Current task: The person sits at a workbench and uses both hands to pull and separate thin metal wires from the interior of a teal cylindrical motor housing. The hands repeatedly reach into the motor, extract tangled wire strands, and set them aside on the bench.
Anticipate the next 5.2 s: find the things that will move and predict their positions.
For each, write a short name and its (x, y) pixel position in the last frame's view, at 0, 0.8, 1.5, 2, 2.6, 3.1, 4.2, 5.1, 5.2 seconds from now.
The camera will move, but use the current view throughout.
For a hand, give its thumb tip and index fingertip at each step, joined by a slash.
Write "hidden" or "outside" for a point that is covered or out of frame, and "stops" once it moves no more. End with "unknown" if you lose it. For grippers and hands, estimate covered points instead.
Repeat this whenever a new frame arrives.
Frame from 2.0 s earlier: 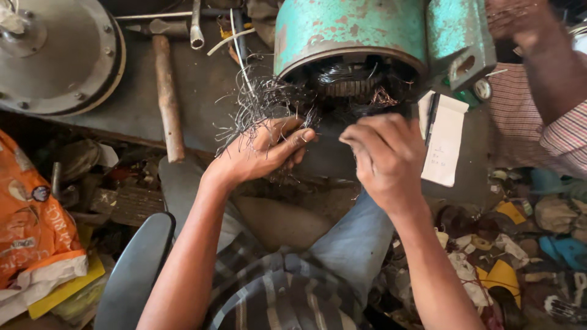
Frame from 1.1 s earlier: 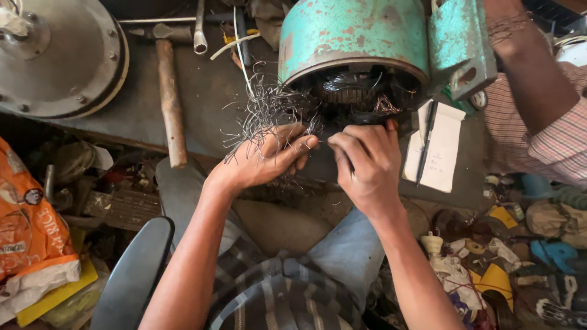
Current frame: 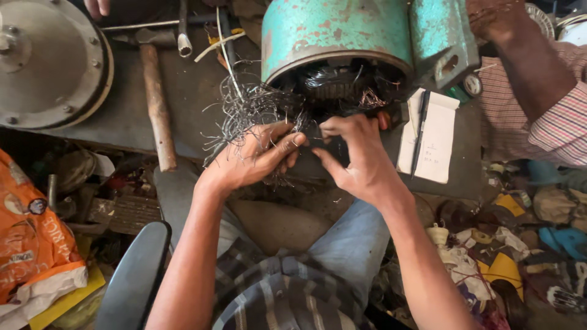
left hand: (303, 137)/(294, 152) (304, 140)/(296, 151) (305, 140)/(290, 158) (291, 145)/(283, 151) (300, 136)/(286, 152) (300, 134)/(282, 154) (296, 137)/(289, 139) (299, 135)/(284, 151) (300, 135)/(285, 151)
right hand: (320, 153)/(329, 123) (334, 146)/(328, 140) (328, 156)/(334, 140) (342, 171)/(350, 168) (320, 144)/(311, 130) (344, 145)/(332, 139) (358, 162)/(359, 151) (317, 142)/(316, 129) (315, 145)/(316, 128)

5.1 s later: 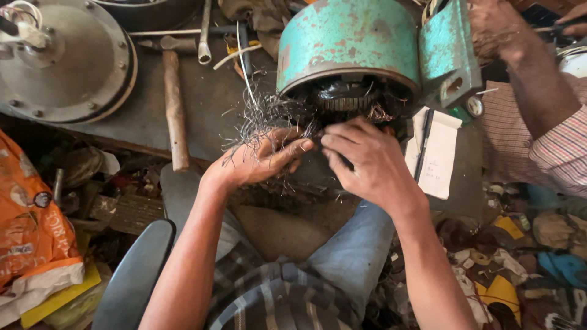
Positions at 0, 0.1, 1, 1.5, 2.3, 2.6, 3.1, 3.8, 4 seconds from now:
tangled bundle of thin wires: (269, 118) (271, 118) (267, 118) (257, 120) (259, 127) (272, 124) (263, 123) (267, 125) (272, 129)
left hand: (311, 146)/(295, 160) (311, 146)/(295, 160) (313, 146)/(302, 150) (305, 140)/(304, 150) (320, 159)/(283, 119) (309, 151)/(302, 136) (307, 147)/(303, 150) (302, 149)/(288, 144) (311, 150)/(288, 131)
right hand: (327, 153)/(327, 141) (325, 156)/(327, 140) (317, 171)/(324, 161) (330, 183)/(329, 168) (351, 166)/(352, 154) (328, 145)/(331, 130) (343, 152)/(332, 143) (329, 173)/(342, 165) (329, 170)/(328, 154)

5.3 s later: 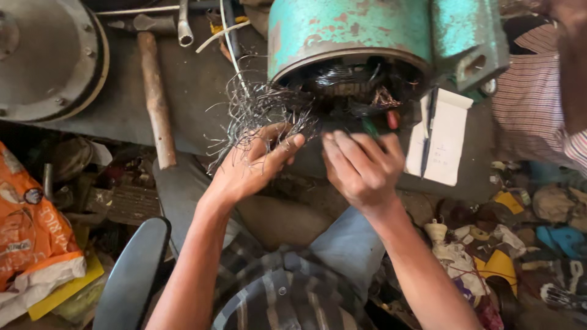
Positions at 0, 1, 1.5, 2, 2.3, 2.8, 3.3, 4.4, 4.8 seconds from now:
left hand: (298, 140)/(283, 127) (306, 145)/(290, 158) (308, 138)/(293, 133) (305, 136)/(293, 151) (304, 137)/(293, 153) (304, 137)/(298, 148) (305, 138)/(294, 127) (306, 139)/(302, 132) (304, 137)/(303, 140)
right hand: (328, 140)/(327, 137) (324, 145)/(325, 143) (317, 138)/(323, 131) (314, 140)/(319, 135) (318, 141)/(321, 137) (313, 140)/(315, 136) (313, 140)/(318, 142) stops

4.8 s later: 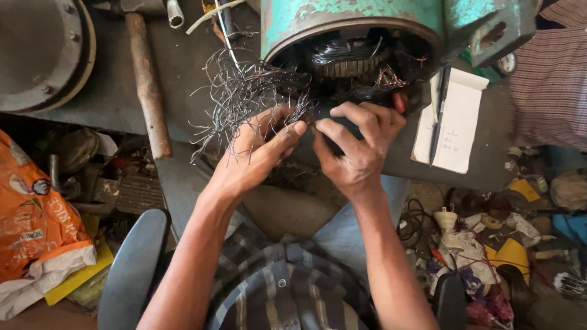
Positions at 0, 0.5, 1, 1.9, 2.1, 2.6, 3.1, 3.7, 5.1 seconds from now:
tangled bundle of thin wires: (249, 95) (251, 92) (241, 83) (242, 82) (234, 88) (240, 84) (256, 95) (251, 89) (253, 84)
left hand: (303, 125)/(303, 129) (304, 124)/(295, 128) (302, 110)/(292, 113) (302, 106)/(288, 105) (297, 115)/(286, 119) (294, 114)/(287, 114) (307, 126)/(297, 104) (306, 123)/(300, 125) (305, 126)/(297, 136)
right hand: (316, 130)/(320, 126) (320, 122)/(322, 114) (329, 124)/(321, 114) (329, 131)/(326, 119) (325, 139)/(326, 122) (327, 148)/(338, 136) (313, 157)/(317, 144) (329, 122)/(335, 110) (321, 131)/(317, 115)

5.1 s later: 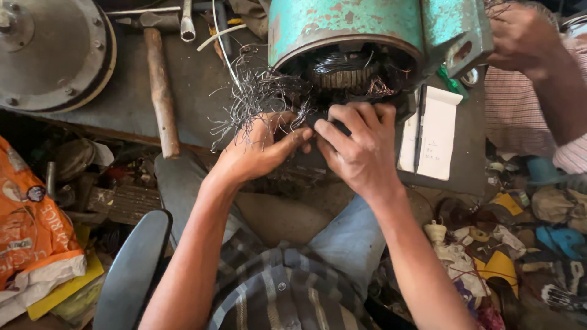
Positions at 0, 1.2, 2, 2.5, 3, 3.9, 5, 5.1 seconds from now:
left hand: (307, 135)/(299, 144) (296, 123)/(282, 105) (301, 138)/(293, 126) (298, 136)/(291, 125) (302, 151)/(305, 132) (297, 119)/(291, 115) (289, 118)/(279, 123) (289, 118)/(279, 124)
right hand: (321, 140)/(318, 124) (355, 180)/(345, 174) (316, 205)/(309, 188) (313, 116)/(319, 109) (326, 150)/(328, 156) (321, 112)/(324, 98) (327, 181)/(328, 169) (324, 184)/(325, 170)

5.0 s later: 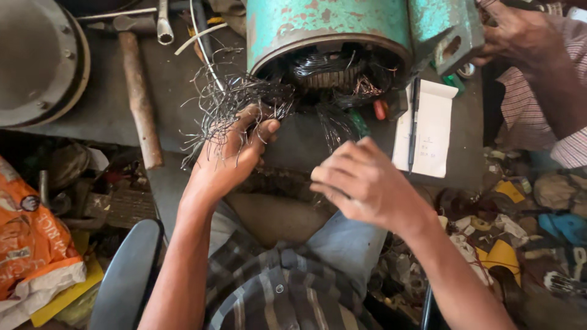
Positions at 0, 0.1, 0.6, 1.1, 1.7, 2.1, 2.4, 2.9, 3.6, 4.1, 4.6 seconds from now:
left hand: (273, 123)/(265, 127) (274, 122)/(265, 129) (276, 124)/(273, 129) (276, 125)/(273, 124) (280, 128)/(273, 128) (280, 128)/(272, 128) (279, 129)/(273, 135) (280, 132)/(272, 131) (293, 133)/(276, 126) (298, 117)/(294, 129) (293, 112)/(292, 125)
right hand: (316, 187)/(316, 174) (313, 190)/(313, 175) (301, 114)/(306, 102) (301, 118)/(303, 113) (311, 148)/(311, 140) (317, 192)/(316, 187) (312, 151)/(316, 149) (306, 132)/(311, 131) (289, 163)/(291, 146) (313, 124)/(319, 105) (321, 126)/(324, 122)

